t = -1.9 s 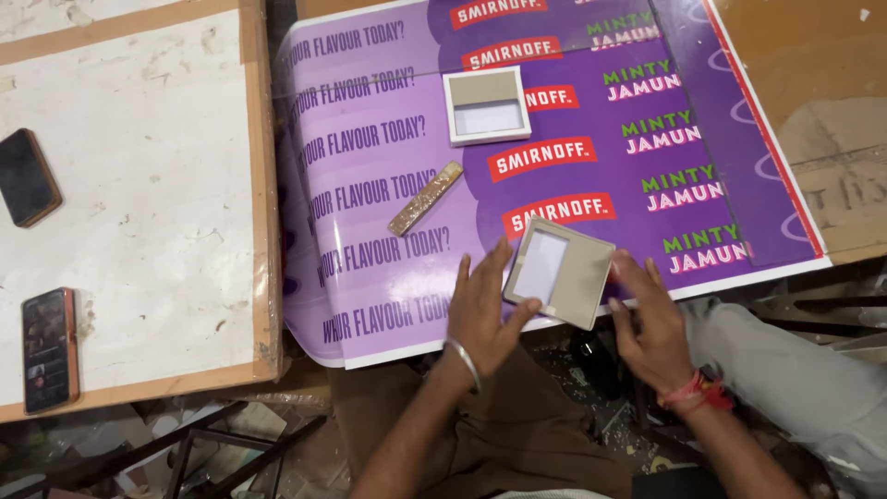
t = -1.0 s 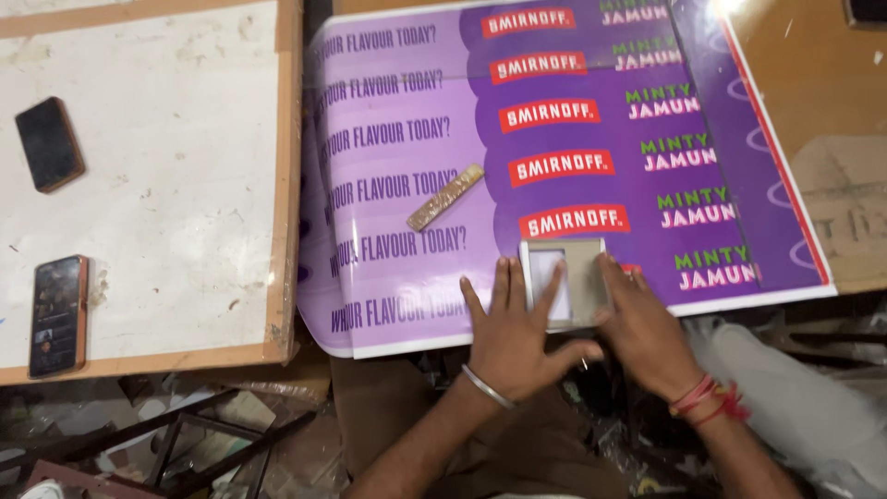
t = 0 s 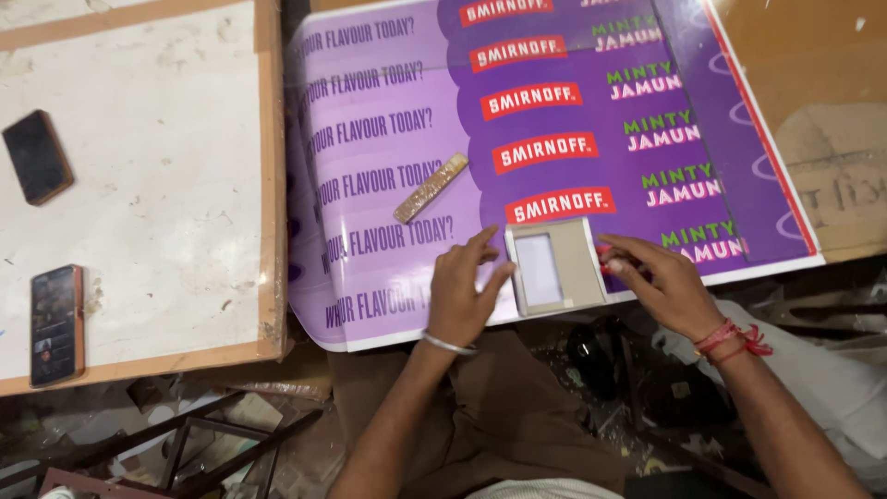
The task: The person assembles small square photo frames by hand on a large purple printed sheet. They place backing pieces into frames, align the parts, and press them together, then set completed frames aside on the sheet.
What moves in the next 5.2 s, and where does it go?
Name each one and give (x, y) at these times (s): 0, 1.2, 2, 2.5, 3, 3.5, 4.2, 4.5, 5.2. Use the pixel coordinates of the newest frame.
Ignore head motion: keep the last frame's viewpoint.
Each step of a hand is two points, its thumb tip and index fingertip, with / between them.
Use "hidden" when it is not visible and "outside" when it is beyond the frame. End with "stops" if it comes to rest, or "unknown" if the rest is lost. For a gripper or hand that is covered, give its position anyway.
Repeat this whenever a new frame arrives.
small square white and grey cardboard frame: (556, 266) (542, 260) (533, 278) stops
left hand: (521, 270)/(500, 236) (518, 273)/(498, 216) (525, 297)/(471, 253) (537, 310)/(487, 256) (486, 237)/(484, 238) (504, 234)/(487, 237) (493, 278)/(474, 286) (493, 307)/(472, 318) (498, 261)/(481, 267)
right hand: (611, 266)/(604, 236) (574, 301)/(579, 258) (542, 329)/(588, 262) (550, 336)/(566, 254) (523, 264)/(503, 238) (517, 267)/(512, 234) (507, 285)/(512, 249) (505, 284)/(512, 252) (505, 284)/(513, 243)

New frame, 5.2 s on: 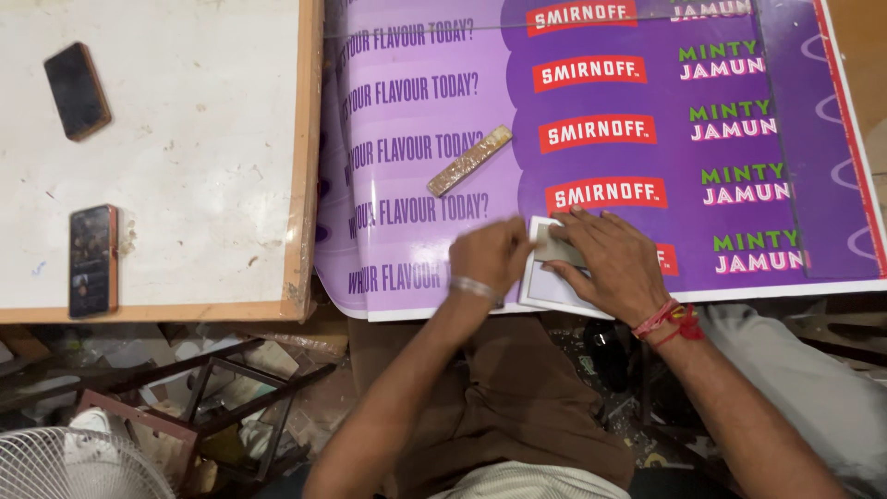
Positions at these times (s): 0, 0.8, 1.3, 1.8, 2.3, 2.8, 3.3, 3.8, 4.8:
small square white and grey cardboard frame: (570, 266) (567, 267) (565, 267) (566, 267) (568, 269) (575, 244) (584, 254) (592, 255) (579, 257)
left hand: (540, 242)/(522, 246) (521, 315)/(505, 293) (545, 354)/(513, 286) (556, 355)/(514, 281) (570, 356)/(515, 279) (555, 305)/(533, 245) (556, 291)/(515, 220) (610, 280)/(582, 190) (545, 245)/(531, 230)
right hand: (546, 266)/(560, 225) (547, 266)/(556, 230) (545, 267)/(556, 232) (547, 267)/(556, 233) (544, 267)/(554, 233) (571, 314)/(580, 271) (594, 270)/(616, 231) (582, 276)/(597, 236) (581, 281)/(607, 248)

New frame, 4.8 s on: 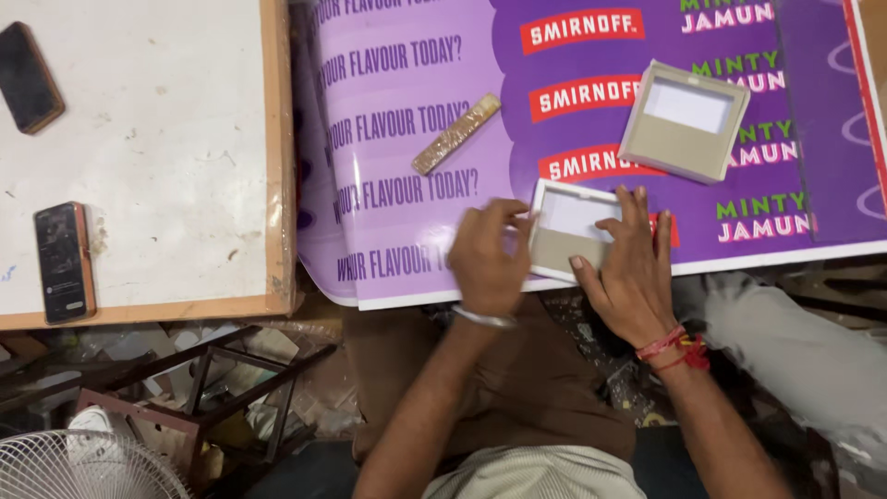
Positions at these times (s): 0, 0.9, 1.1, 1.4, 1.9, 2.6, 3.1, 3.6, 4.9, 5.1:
small square white and grey cardboard frame: (575, 234) (568, 236) (569, 237) (588, 237) (609, 241) outside hidden hidden hidden hidden
small square white and grey cardboard frame: (685, 122) (685, 122) (685, 122) (685, 122) (685, 122) (684, 123) (560, 239) (550, 232) (539, 227) (539, 227)
left hand: (539, 222)/(524, 208) (515, 265)/(511, 269) (524, 279)/(526, 254) (556, 277)/(544, 254) (586, 303)/(651, 228) (604, 205)/(613, 96) (552, 297)/(496, 225) (552, 283)/(483, 221) (551, 264)/(484, 203) (531, 264)/(492, 211)
right hand: (578, 258)/(605, 222) (573, 256)/(601, 220) (573, 255)/(602, 217) (618, 254)/(643, 206) (742, 127)/(808, 85) (692, 117)/(788, 73) (557, 226)/(538, 151) (578, 255)/(600, 185) (541, 255)/(548, 198) (542, 250)/(547, 196)

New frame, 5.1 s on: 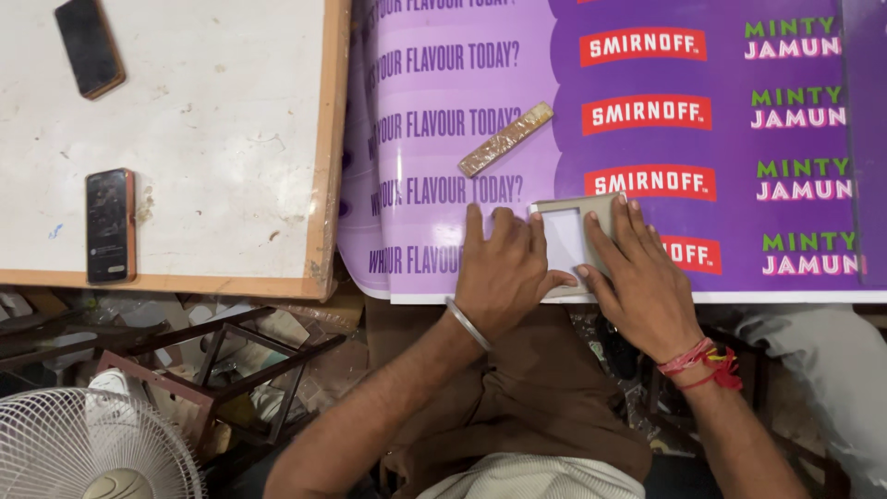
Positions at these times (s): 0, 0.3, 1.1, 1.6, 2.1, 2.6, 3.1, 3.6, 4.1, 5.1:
small square white and grey cardboard frame: (581, 244) (582, 246) (580, 245) (581, 247) (596, 227) (604, 238) (577, 261) (606, 263) (597, 261) (592, 261)
left hand: (571, 280)/(535, 224) (537, 231)/(513, 229) (551, 261)/(529, 269) (558, 264)/(534, 263) (570, 314)/(560, 269) (576, 201)/(566, 199) (542, 238)/(536, 193) (561, 303)/(542, 282) (542, 240)/(545, 218) (549, 248)/(565, 207)
right hand: (581, 267)/(592, 214) (582, 267)/(593, 215) (580, 264)/(590, 215) (580, 264)/(591, 214) (592, 247)/(567, 246) (612, 272)/(683, 212) (604, 271)/(667, 213) (607, 304)/(665, 259) (583, 259)/(584, 206) (577, 251)/(582, 200)

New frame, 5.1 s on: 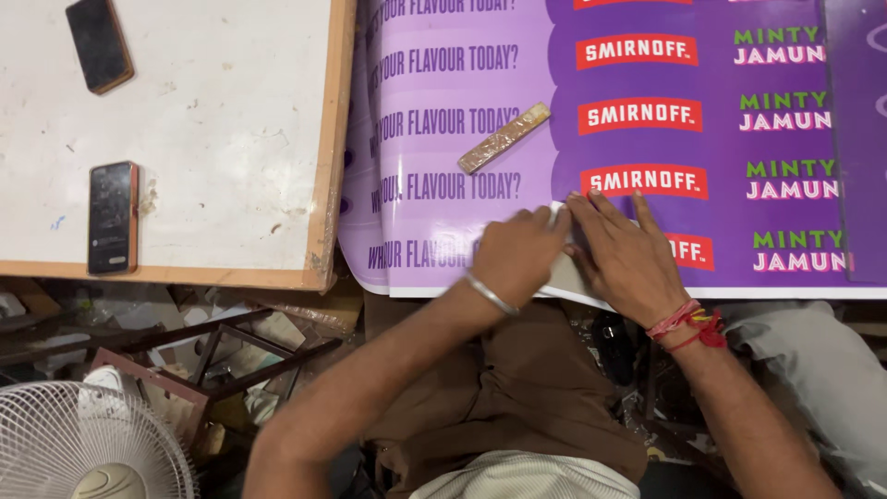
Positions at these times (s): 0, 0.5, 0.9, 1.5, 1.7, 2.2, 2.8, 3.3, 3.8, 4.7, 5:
left hand: (544, 244)/(559, 204) (551, 231)/(527, 237) (548, 237)/(527, 245) (557, 210)/(536, 215) (549, 262)/(530, 262) (582, 316)/(537, 243) (599, 334)/(546, 250) (591, 323)/(546, 245) (590, 315)/(545, 246) stops
right hand: (570, 247)/(575, 197) (566, 246)/(569, 203) (565, 251)/(564, 207) (565, 248)/(571, 201) (566, 250)/(574, 199) (650, 272)/(686, 214) (573, 284)/(644, 226) (558, 331)/(610, 246) (634, 287)/(656, 246) (627, 318)/(632, 304) (630, 319)/(630, 312)

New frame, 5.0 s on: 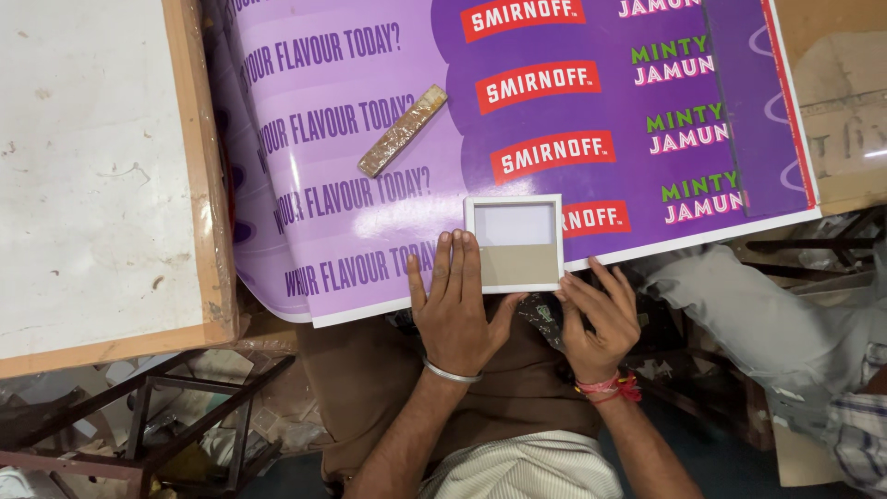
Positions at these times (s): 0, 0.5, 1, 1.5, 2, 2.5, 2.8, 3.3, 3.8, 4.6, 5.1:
small square white and grey cardboard frame: (514, 244) (512, 241) (512, 247) (522, 273) (528, 255) (524, 281) (519, 288) (508, 287) outside stops
small square grey cardboard frame: hidden hidden hidden hidden hidden hidden hidden (665, 152) (665, 152) (506, 243) (505, 247)
left hand: (523, 288)/(466, 236) (520, 285)/(464, 235) (525, 299)/(493, 248) (509, 329)/(487, 272) (500, 321)/(499, 300) (514, 318)/(514, 325) (518, 317)/(517, 322) (514, 322)/(480, 266) (538, 223)/(522, 134) (529, 301)/(437, 240) (544, 305)/(450, 230)
right hand: (562, 287)/(561, 281) (561, 285)/(560, 265) (565, 297)/(583, 280) (514, 331)/(528, 333) (507, 311)/(512, 307) (515, 322)/(541, 327) (523, 325)/(554, 331) (503, 369)/(503, 368) (669, 201)/(747, 175) (542, 259)/(568, 204) (506, 292)/(559, 210)

